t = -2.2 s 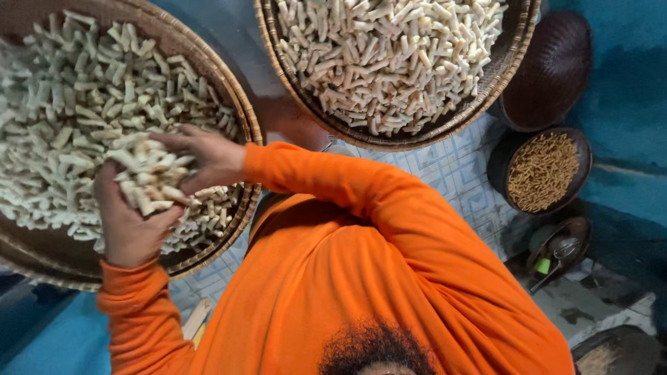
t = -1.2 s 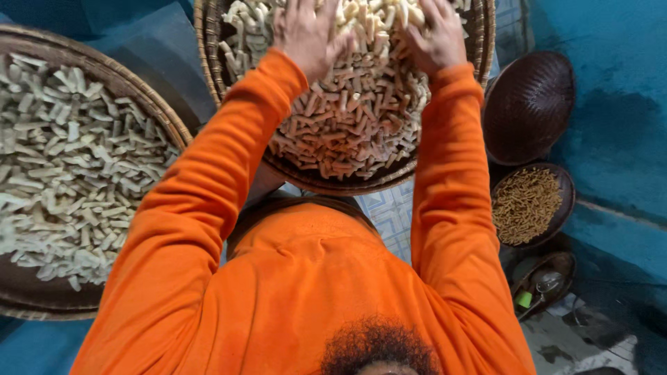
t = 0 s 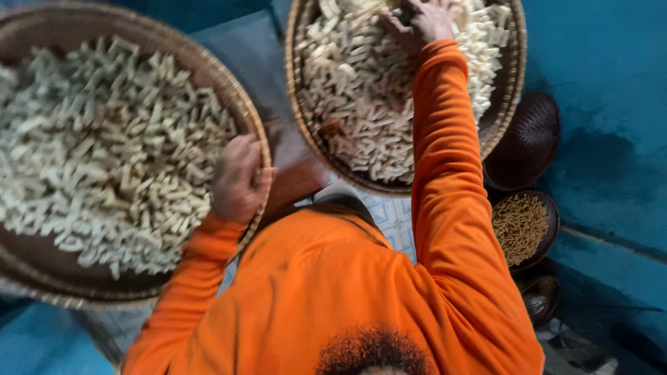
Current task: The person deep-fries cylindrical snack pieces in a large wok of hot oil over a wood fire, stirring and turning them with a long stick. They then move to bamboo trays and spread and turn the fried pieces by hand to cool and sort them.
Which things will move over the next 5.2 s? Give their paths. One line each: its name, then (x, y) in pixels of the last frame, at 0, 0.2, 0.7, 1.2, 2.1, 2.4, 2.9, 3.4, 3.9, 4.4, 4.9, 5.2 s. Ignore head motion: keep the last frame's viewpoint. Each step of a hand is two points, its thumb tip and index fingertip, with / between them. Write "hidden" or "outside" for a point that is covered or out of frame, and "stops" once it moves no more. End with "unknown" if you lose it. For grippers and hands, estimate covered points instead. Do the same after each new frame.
left hand: (270, 171)/(255, 146) (377, 122)/(377, 83) (424, 75)/(427, 37) (416, 146)/(435, 133) (352, 135)/(350, 112) (354, 107)/(348, 78) (114, 244)/(66, 262) (5, 254)/(15, 241) (148, 263)/(122, 282) (112, 179)/(41, 142) (166, 189)/(92, 139) (182, 193)/(106, 146)
right hand: (381, 17)/(400, 4) (388, 18)/outside (451, 76)/(465, 45) (439, 138)/(453, 126) (361, 117)/(367, 91) (381, 56)/(378, 17) (293, 141)/(284, 121) (355, 98)/(349, 92) (401, 69)/(403, 54) (114, 84)/(89, 26) (154, 131)/(138, 77) (145, 155)/(154, 101)

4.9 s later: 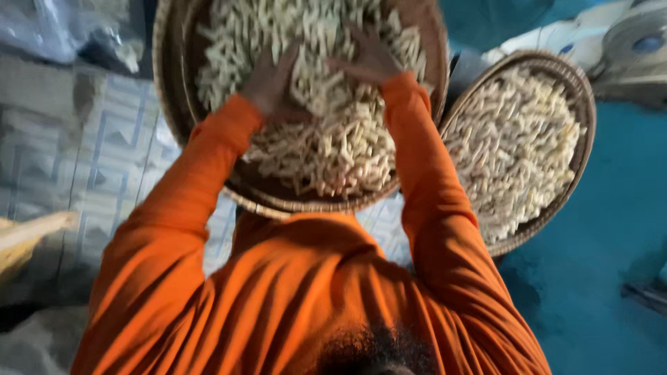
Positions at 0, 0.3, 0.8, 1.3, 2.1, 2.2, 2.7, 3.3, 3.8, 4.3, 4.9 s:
handful of pale snack pieces: (318, 78) (319, 90) (330, 99) (457, 149) (550, 170) hidden hidden hidden hidden hidden hidden
handful of pale snack pieces: hidden hidden hidden hidden hidden hidden hidden hidden (342, 144) (354, 141) (436, 169)
left hand: (313, 122)/(298, 37) (324, 135)/(303, 51) (341, 149)/(331, 58) (459, 192)/(476, 131) (527, 190)/(549, 161) (524, 186)/(538, 154) (505, 193)/(529, 161) (298, 190)/(294, 135) (319, 170)/(313, 113) (346, 175)/(353, 116) (425, 207)/(456, 147)
right hand: (329, 68)/(347, 17) (324, 84)/(346, 46) (340, 88)/(349, 62) (467, 139)/(453, 121) (553, 187)/(573, 175) (542, 176)/(564, 164) (515, 194)/(545, 176) (359, 186)/(401, 142) (355, 175)/(385, 127) (354, 171)/(371, 124) (431, 195)/(444, 153)

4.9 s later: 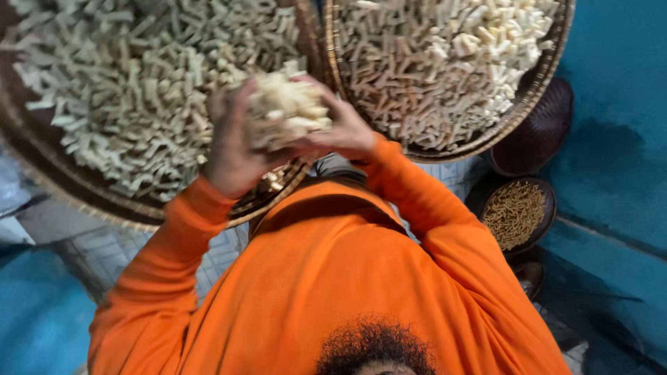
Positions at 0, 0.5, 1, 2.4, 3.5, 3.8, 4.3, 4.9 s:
handful of pale snack pieces: (283, 109) (508, 12) hidden hidden hidden hidden hidden hidden
left hand: (300, 156)/(258, 79) (484, 63)/outside (474, 10)/outside (231, 66)/(191, 40) (152, 82)/(76, 13) (196, 137)/(132, 67) (234, 162)/(171, 110) (237, 153)/(169, 87)
right hand: (305, 138)/(298, 80) (508, 41)/outside unknown

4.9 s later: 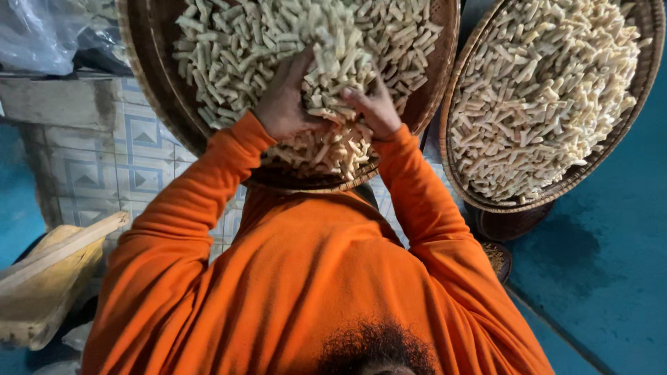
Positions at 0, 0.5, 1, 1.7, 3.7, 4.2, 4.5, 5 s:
handful of pale snack pieces: (336, 73) (331, 79) (323, 85) (331, 76) hidden hidden hidden hidden
left hand: (333, 128)/(314, 39) (300, 137)/(297, 54) (310, 129)/(292, 54) (335, 133)/(323, 41) (477, 84)/(496, 56) (161, 76)/(133, 47) (181, 80)/(159, 72) (137, 41)/(129, 41)
right hand: (348, 92)/(364, 49) (365, 120)/(374, 64) (324, 111)/(357, 56) (330, 103)/(352, 46) (625, 93)/(658, 74) (431, 60)/(445, 41) (439, 38)/(446, 36) (443, 40)/(459, 33)

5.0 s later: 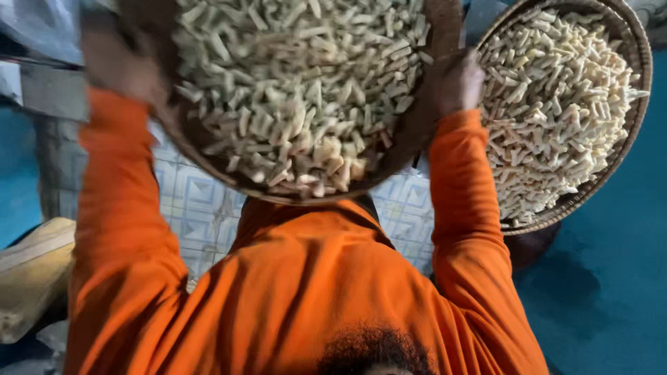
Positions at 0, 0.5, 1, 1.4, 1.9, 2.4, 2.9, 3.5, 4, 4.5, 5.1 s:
round woven bamboo tray: (297, 75) (300, 91) (293, 84) (296, 59) (293, 50) stops
handful of pale snack pieces: hidden hidden hidden hidden hidden hidden (316, 33) (307, 42) (345, 84) (587, 145) hidden
left hand: (132, 37)/(124, 36) (134, 56)/(127, 67) (132, 52)/(127, 54) (176, 58)/(145, 45) (297, 31)/outside (313, 45)/outside (294, 82)/(285, 5) (310, 93)/(295, 12) (349, 133)/(344, 51) (563, 172)/(611, 116) (532, 151)/(571, 122)
right hand: (442, 62)/(458, 57) (437, 74)/(449, 71) (441, 68)/(448, 64) (405, 63)/(429, 44) outside (320, 18)/outside (342, 56)/(360, 0) (304, 70)/(307, 12) (335, 118)/(347, 55) (568, 154)/(609, 127) (584, 182)/(605, 174)

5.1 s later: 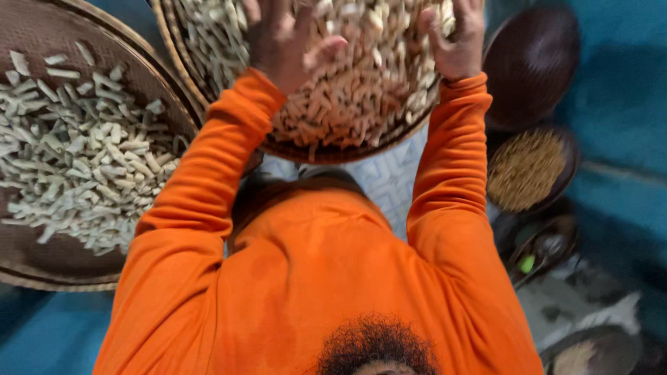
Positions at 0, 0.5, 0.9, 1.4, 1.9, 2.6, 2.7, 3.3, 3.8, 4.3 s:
left hand: (327, 46)/outside (237, 125)/(222, 82) (233, 218)/(227, 207) (297, 221)/(289, 202) (301, 258)/(299, 252) (236, 187)/(237, 178) (237, 181)/(238, 174) (229, 173)/(232, 168) (241, 168)/(240, 166) (225, 172)/(224, 163)
right hand: (425, 16)/outside (400, 157)/(406, 159) (366, 214)/(373, 202) (390, 256)/(399, 242) (348, 260)/(351, 256) (245, 155)/(245, 149) (241, 140)/(242, 134) (235, 118)/(235, 114) (255, 101)/(254, 97) (248, 102)/(246, 99)

